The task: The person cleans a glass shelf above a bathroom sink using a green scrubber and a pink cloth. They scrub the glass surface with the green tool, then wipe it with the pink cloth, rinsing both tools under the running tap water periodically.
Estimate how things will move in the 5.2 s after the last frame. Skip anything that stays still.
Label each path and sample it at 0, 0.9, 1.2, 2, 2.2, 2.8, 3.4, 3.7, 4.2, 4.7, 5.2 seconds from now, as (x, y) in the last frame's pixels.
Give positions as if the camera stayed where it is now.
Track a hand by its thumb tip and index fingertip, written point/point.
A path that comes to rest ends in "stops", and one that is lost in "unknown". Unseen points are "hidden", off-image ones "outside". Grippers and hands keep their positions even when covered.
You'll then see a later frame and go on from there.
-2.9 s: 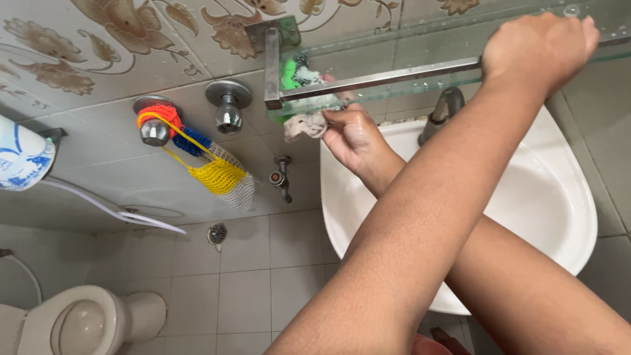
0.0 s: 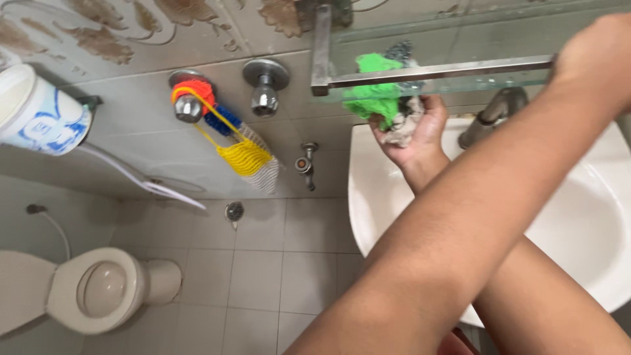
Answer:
bunched pink cloth and green scrubber: (387, 91) outside outside outside outside outside outside (559, 20) (427, 26) (350, 40) (346, 38)
right hand: (421, 84)/(398, 76) outside outside unknown

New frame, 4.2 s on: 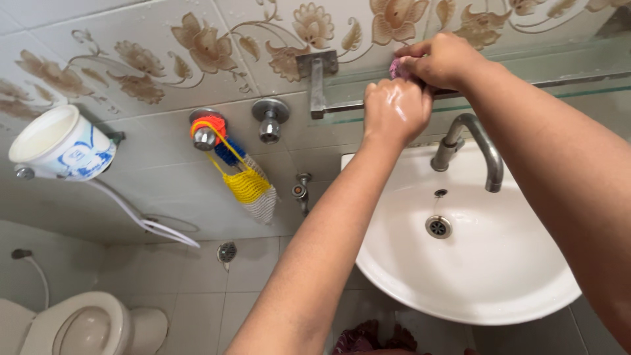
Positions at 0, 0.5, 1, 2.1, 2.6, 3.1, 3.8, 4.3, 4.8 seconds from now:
bunched pink cloth and green scrubber: (402, 69) (346, 77) (344, 75) (371, 49) (327, 66) (322, 70) (326, 82) (326, 88) (330, 96)
left hand: (429, 86)/(411, 101) (380, 99)/(368, 93) (364, 101)/(357, 101) (407, 90)/(396, 97) (401, 95)/(394, 97) (418, 95)/(410, 87) (418, 87)/(410, 69) (402, 76)/(414, 72) (435, 81)/(423, 85)
right hand: (406, 66)/(402, 58) (349, 73)/(344, 63) (339, 77)/(342, 64) (378, 49)/(380, 44) (326, 65)/(326, 46) (318, 66)/(315, 54) (324, 76)/(327, 62) (323, 84)/(329, 63) (326, 86)/(333, 69)

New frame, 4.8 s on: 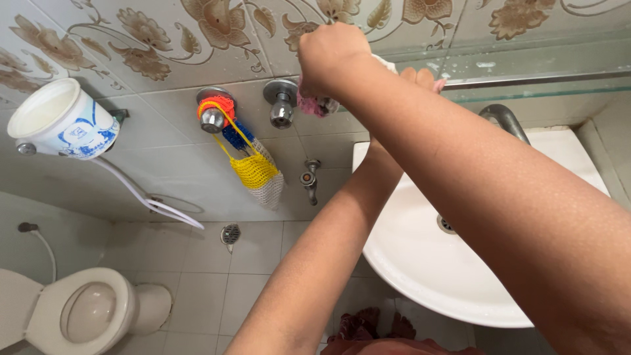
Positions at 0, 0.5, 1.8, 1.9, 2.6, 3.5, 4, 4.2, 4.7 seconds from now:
bunched pink cloth and green scrubber: (317, 99) (312, 79) (536, 65) (534, 63) outside (616, 72) (628, 64) (521, 79) (574, 75)
left hand: (440, 85)/(426, 89) (424, 83)/(415, 79) (428, 73)/(411, 95) (427, 72)/(411, 94) (424, 76)/(407, 97) stops
right hand: (313, 88)/(321, 67) (314, 66)/(321, 50) (547, 61)/(574, 41) (540, 64)/(569, 42) outside (628, 93)/outside (618, 87)/outside (518, 94)/(546, 72) (550, 98)/(605, 67)

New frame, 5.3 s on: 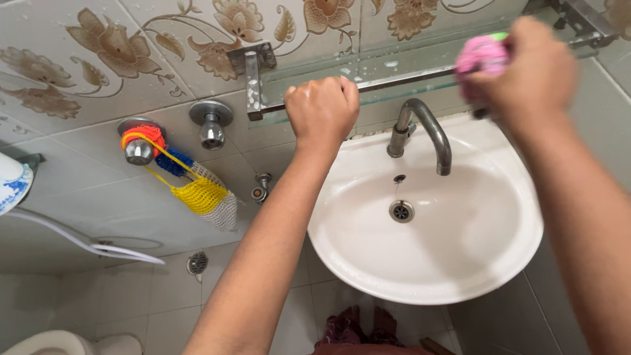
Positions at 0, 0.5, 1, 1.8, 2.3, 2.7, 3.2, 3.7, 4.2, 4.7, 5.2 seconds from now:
bunched pink cloth and green scrubber: (484, 65) (388, 79) (544, 50) (375, 77) (541, 44) (538, 52) (403, 66) (505, 50) outside (572, 106) (547, 67)
left hand: (344, 78)/(334, 102) (342, 79)/(333, 101) (340, 78)/(332, 101) (342, 77)/(332, 98) (339, 77)/(330, 99) (370, 69)/(359, 92) (375, 68)/(364, 91) (372, 68)/(361, 92) (376, 66)/(364, 89) (488, 47)/(464, 58) (523, 18)/(508, 24)
right hand: (469, 77)/(510, 48) (384, 96)/(408, 65) (524, 61)/(560, 29) (382, 99)/(396, 61) (535, 58)/(565, 20) (535, 68)/(561, 29) (401, 87)/(421, 54) (492, 66)/(525, 31) (603, 39)/(612, 22) outside/(610, 78) (557, 44)/(593, 33)

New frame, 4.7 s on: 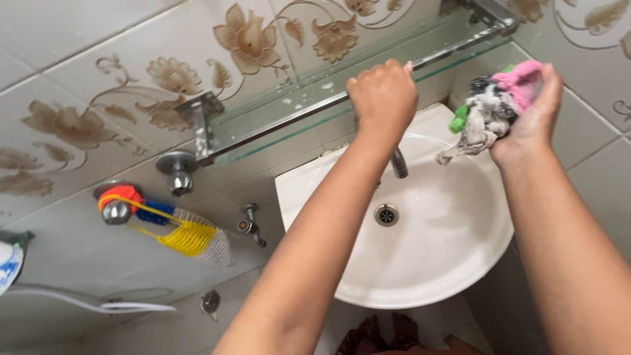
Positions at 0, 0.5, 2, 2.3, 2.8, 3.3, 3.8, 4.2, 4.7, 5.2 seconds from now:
bunched pink cloth and green scrubber: (493, 106) (466, 76) (458, 47) (460, 45) (473, 39) (469, 50) (471, 38) (467, 42) (474, 43) (486, 39)
left hand: (408, 68)/(393, 80) (434, 39)/(424, 46) (423, 47)/(424, 49) (426, 45)/(427, 46) (432, 39)/(433, 42) (431, 39)/(432, 41) (433, 38)/(433, 39) (432, 35)/(433, 37) (436, 31)/(435, 34) (446, 34)/(444, 38)
right hand: (535, 71)/(516, 79) (468, 57)/(496, 43) (468, 35)/(476, 42) (473, 31)/(477, 40) (486, 25)/(486, 36) (484, 26)/(482, 36) (476, 36)/(483, 42) (473, 39)/(481, 45) (483, 34)/(481, 48) (497, 29)/(493, 45)

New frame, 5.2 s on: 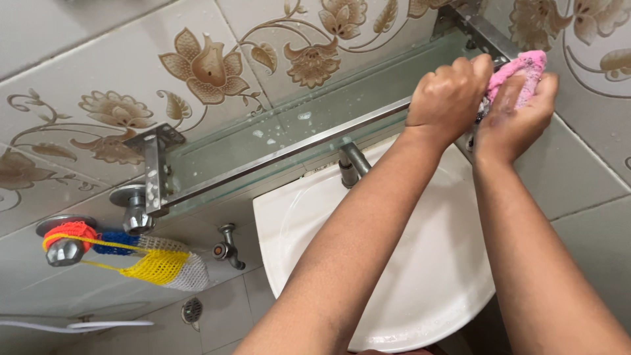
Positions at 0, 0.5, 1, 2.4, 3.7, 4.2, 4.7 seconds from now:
bunched pink cloth and green scrubber: (511, 81) (509, 85) (508, 77) (505, 86) (447, 185) (474, 159) (217, 175)
left hand: (469, 72)/(467, 77) (469, 73)/(468, 78) (466, 72)/(465, 78) (469, 73)/(467, 78) (479, 74)/(479, 71) (415, 114)/(408, 113) (303, 172)/(303, 167)
right hand: (525, 73)/(517, 88) (525, 75)/(520, 85) (520, 78)/(519, 84) (522, 78)/(515, 89) (468, 124)/(450, 125) (531, 127)/(502, 127) (209, 179)/(227, 145)

